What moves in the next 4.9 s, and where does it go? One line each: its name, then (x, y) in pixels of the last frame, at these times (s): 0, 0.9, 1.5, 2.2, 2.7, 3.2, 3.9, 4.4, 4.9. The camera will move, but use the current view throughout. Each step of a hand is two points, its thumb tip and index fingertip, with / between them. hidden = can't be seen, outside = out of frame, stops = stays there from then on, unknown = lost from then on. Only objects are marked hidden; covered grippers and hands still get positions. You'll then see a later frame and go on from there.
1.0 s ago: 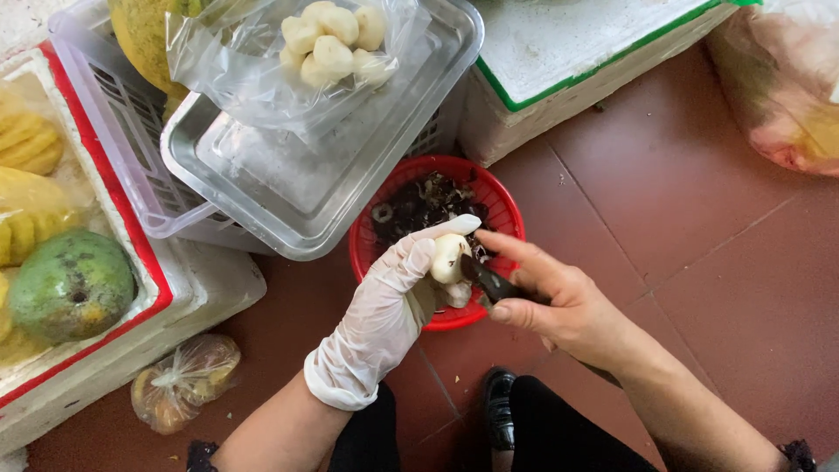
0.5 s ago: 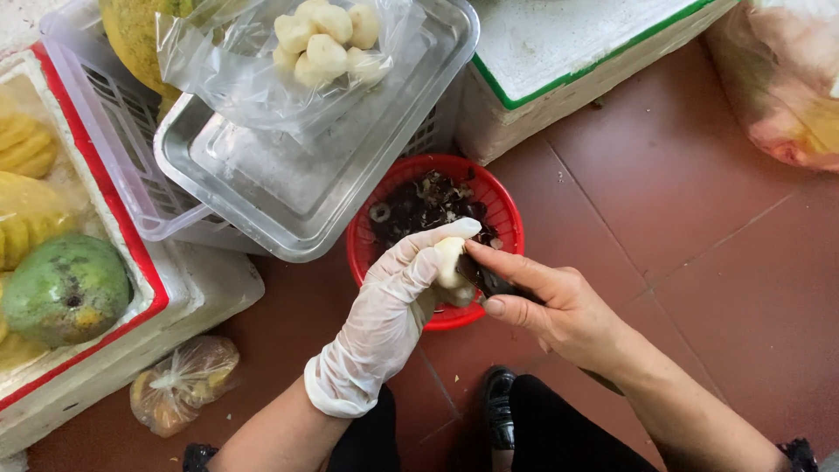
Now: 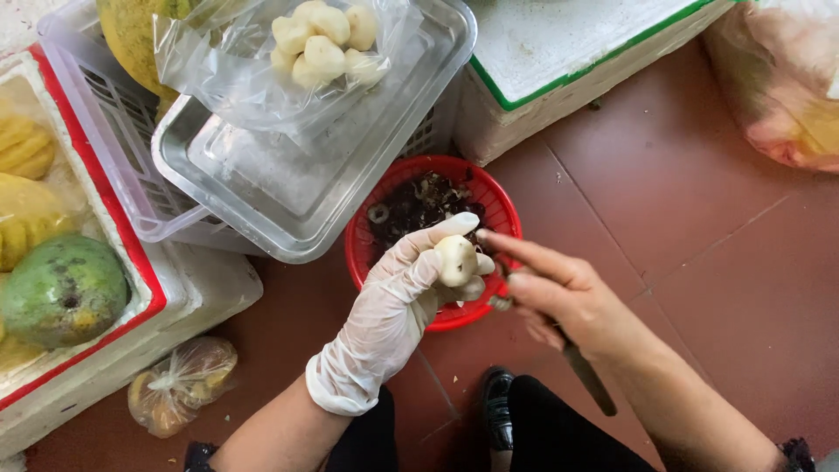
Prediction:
peeled white water chestnut: (455, 260) (456, 259) (453, 255) (454, 255) (453, 255) (452, 253) (445, 244) (438, 258) (410, 262)
dark knife: (556, 332) (531, 294) (531, 301) (560, 323) (529, 311) (529, 303) (554, 321) (494, 293) (558, 338)
left hand: (450, 248)/(463, 231) (455, 258)/(459, 233) (446, 253)/(452, 229) (448, 249)/(459, 226) (440, 246)/(456, 226) (447, 253)/(453, 222) (429, 241)/(443, 203) (434, 272)/(413, 189) (419, 271)/(379, 191)
right hand: (514, 283)/(491, 237) (492, 297)/(477, 243) (495, 307)/(480, 246) (528, 287)/(502, 240) (498, 324)/(475, 264) (494, 314)/(473, 265) (516, 290)/(504, 221) (477, 310)/(463, 252) (514, 311)/(475, 245)

